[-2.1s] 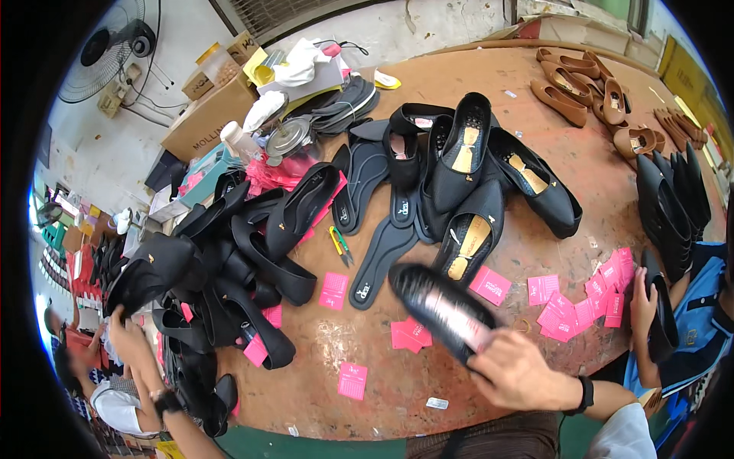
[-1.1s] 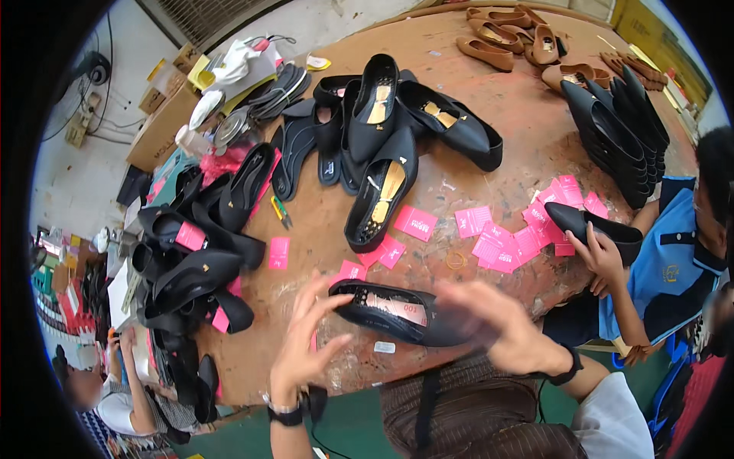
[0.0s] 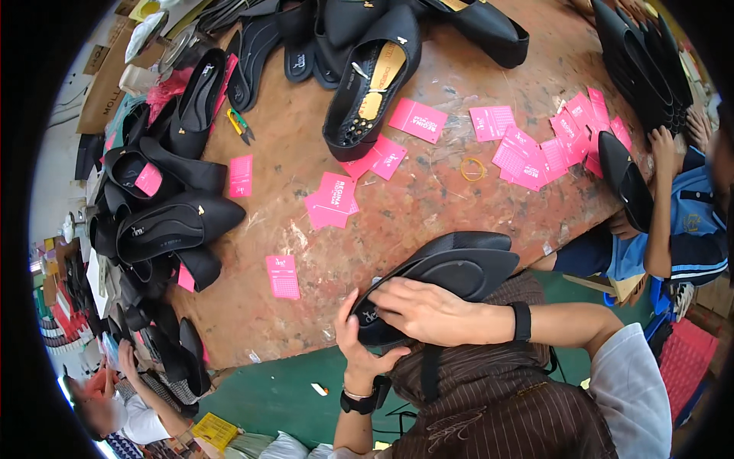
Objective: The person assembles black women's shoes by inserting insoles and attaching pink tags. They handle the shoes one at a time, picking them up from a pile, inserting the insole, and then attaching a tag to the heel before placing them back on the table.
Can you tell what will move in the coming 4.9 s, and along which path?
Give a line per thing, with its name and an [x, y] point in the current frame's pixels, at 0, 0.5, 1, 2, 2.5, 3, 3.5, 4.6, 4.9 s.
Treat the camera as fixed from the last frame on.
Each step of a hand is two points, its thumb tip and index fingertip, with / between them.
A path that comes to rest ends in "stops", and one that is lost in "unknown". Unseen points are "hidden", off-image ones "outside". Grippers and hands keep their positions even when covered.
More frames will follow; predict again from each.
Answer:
black pointed flat shoe: [419, 279] [425, 279] [457, 236] [453, 230] [443, 228] [66, 249] hidden hidden hidden
black pointed flat shoe: [479, 23] [479, 23] [479, 23] [479, 23] [479, 23] [449, 8] [492, 31] hidden hidden
black insole: [442, 283] [436, 279] [467, 293] [458, 254] [453, 259] hidden hidden hidden hidden
black insole: [255, 57] [255, 57] [255, 57] [255, 57] [255, 57] [255, 57] [255, 57] [423, 226] [418, 214]
dark gray insole: hidden hidden hidden hidden hidden hidden hidden [387, 193] [404, 177]
dark gray insole: hidden hidden hidden hidden hidden hidden hidden [437, 196] [449, 183]
left hand: [410, 344]/[353, 307] [394, 320]/[374, 313] [476, 337]/[467, 314] [481, 330]/[470, 308] [479, 331]/[472, 309] [96, 308]/[84, 293] [247, 103]/[230, 88] [324, 303]/[373, 288] [345, 290]/[379, 289]
right hand: [401, 330]/[381, 317] [430, 306]/[411, 289] [477, 314]/[476, 307] [457, 251]/[453, 217] [444, 242]/[440, 233] [498, 58]/[501, 16] [518, 121]/[555, 102] [427, 260]/[372, 243] [454, 267]/[424, 254]

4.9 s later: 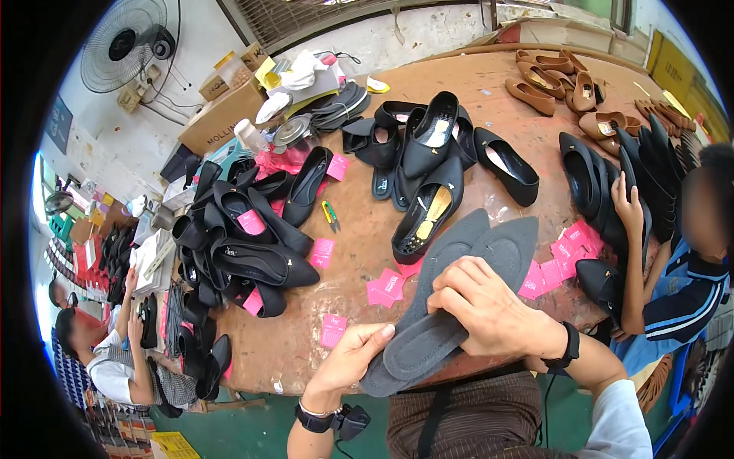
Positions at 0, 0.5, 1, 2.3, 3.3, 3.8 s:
black pointed flat shoe: hidden hidden [392, 336] [435, 336] [468, 319] [469, 317]
black insole: [442, 304] [467, 303] [466, 308] [454, 351] [472, 333] [470, 337]
dark gray insole: [436, 275] [444, 278] [416, 255] [317, 231] stops
dark gray insole: [470, 293] [442, 360] hidden [345, 235] stops
left hand: [387, 329]/[406, 339] [390, 301]/[393, 310] [351, 294]/[351, 295] [416, 376]/[376, 327] [479, 395]/[474, 375] [477, 394]/[473, 371]
right hand: [454, 327]/[436, 307] [449, 325]/[434, 305] [464, 333]/[486, 334] [409, 368]/[402, 348] [473, 322]/[481, 303] [478, 322]/[469, 305]

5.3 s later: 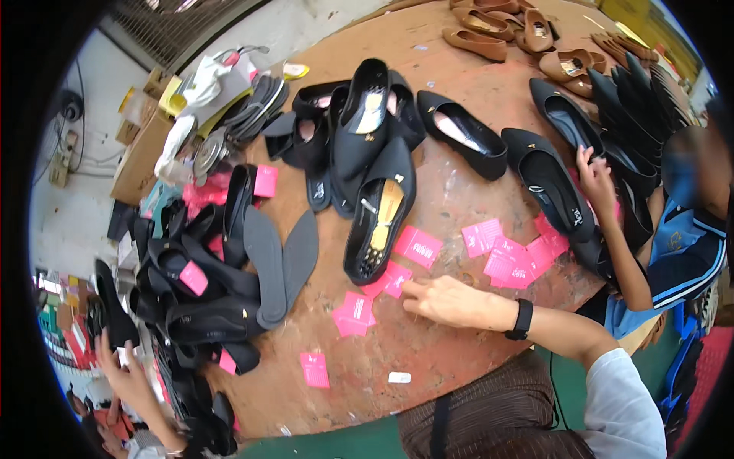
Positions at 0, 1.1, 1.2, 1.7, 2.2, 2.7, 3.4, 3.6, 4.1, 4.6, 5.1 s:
black pointed flat shoe: [115, 304] [443, 361] [441, 361] [442, 360] [444, 362] [444, 362] [444, 362] [444, 362] [444, 360] [115, 312] hidden
dark gray insole: [265, 262] [265, 262] [265, 262] [265, 262] [265, 262] [265, 262] [265, 262] [265, 262] [265, 262] [269, 264] [411, 296]
pink tag: hidden [499, 334] [499, 334] [505, 345] [470, 388] [447, 385] [448, 384] [451, 385] [457, 375] [119, 311] hidden
left hand: [128, 350]/[110, 334] [418, 388]/[414, 375] [418, 384]/[415, 372] [422, 375]/[419, 369] [410, 378]/[415, 379] [424, 382]/[412, 361] [427, 379]/[412, 355] [426, 379]/[413, 355] [434, 385]/[407, 365] [118, 340]/[111, 331] [332, 151]/[346, 127]
right hand: [422, 311]/[416, 305] [447, 371]/[454, 363] [441, 373]/[447, 365] [442, 369]/[441, 364] [457, 392]/[453, 387] [435, 378]/[434, 371] [432, 376]/[431, 369] [432, 377]/[430, 370] [418, 284]/[413, 271] [288, 291]/[272, 287] [373, 255]/[379, 249]

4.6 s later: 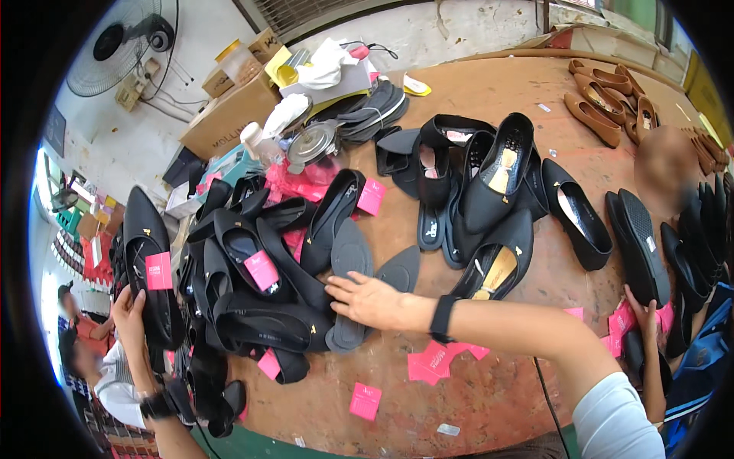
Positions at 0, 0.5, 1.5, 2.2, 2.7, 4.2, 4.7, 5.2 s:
black pointed flat shoe: [498, 172] [491, 178] [449, 437] [449, 429] [477, 424] [498, 394] [498, 396] [157, 255]
dark gray insole: [349, 281] [562, 386] [489, 436] [462, 435] [471, 441] [492, 422] [487, 425] hidden
dark gray insole: [393, 275] [393, 275] [393, 275] [393, 275] [393, 275] [393, 275] [393, 275] [380, 298]
left hand: [145, 295]/[139, 281] [460, 195]/[481, 177] outside outside/[395, 443] outside/[448, 448] outside/[498, 446] outside/[495, 453] [193, 311]/[182, 280]
right hand: [359, 313]/[343, 304] [518, 336]/[528, 333] outside/[441, 454] outside/[401, 456] [486, 419]/[485, 408] [493, 428]/[490, 400] [492, 414]/[488, 399] [372, 325]/[363, 313]

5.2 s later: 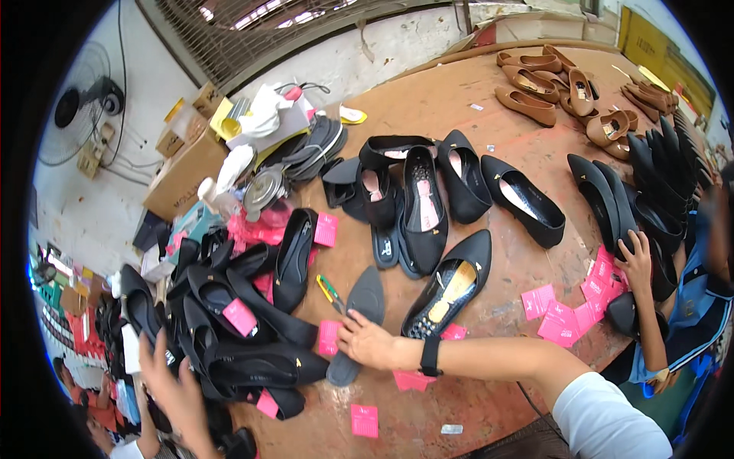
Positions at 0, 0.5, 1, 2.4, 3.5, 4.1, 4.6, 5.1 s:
black pointed flat shoe: [424, 209] [415, 221] [457, 443] [466, 420] [484, 390] [486, 389] [250, 422] [162, 330]
dark gray insole: [358, 321] [577, 304] [539, 406] [480, 421] [486, 409] [488, 401] hidden hidden
left hand: [186, 364]/[171, 336] [416, 275]/[425, 247] [504, 424]/[477, 418] outside/[419, 454] [513, 451]/[504, 437] [513, 451]/[508, 441] outside [323, 238]/[309, 202]
right hand: [356, 348]/[345, 339] [576, 314]/[566, 267] [530, 420]/[526, 379] [455, 458]/[441, 453] [501, 412]/[495, 392] [486, 397]/[484, 378] [464, 257]/[450, 247] [411, 239]/[416, 219]

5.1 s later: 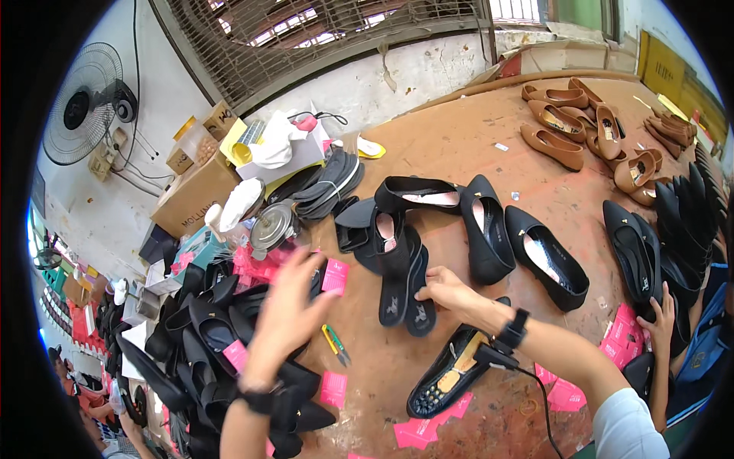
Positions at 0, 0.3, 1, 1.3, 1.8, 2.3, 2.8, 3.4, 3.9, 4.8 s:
black pointed flat shoe: [389, 239] [386, 230] [368, 301] [358, 276] [361, 302] [363, 320] stops
pair of black insoles: [407, 293] [513, 323] [625, 344] [586, 363] [582, 361] [556, 329] [565, 347] stops
dark gray insole: [358, 212] [358, 212] [358, 212] [358, 212] [358, 212] [378, 199] [506, 276] [522, 292] [571, 353] [614, 407]
black insole: hidden hidden hidden [368, 212] [368, 212] [368, 212] [368, 212] [346, 214] [371, 283] [373, 190]
left hand: [326, 293]/[313, 252] [400, 229]/[401, 205] [375, 356]/[358, 345] [402, 292]/[387, 267] [373, 329]/[374, 316] [340, 238]/[346, 218] [400, 237]/[406, 249] [340, 223]/[343, 227] [372, 366]/[359, 337] [484, 263]/[472, 254]
right hand: [421, 294]/[427, 270] [537, 333]/[516, 301] [624, 357]/[612, 342] [579, 354]/[566, 355] [576, 352]/[551, 333] [562, 353]/[560, 324] [555, 334]/[550, 306] [531, 323]/[530, 311] [565, 387]/[564, 355] [605, 426]/[599, 367]

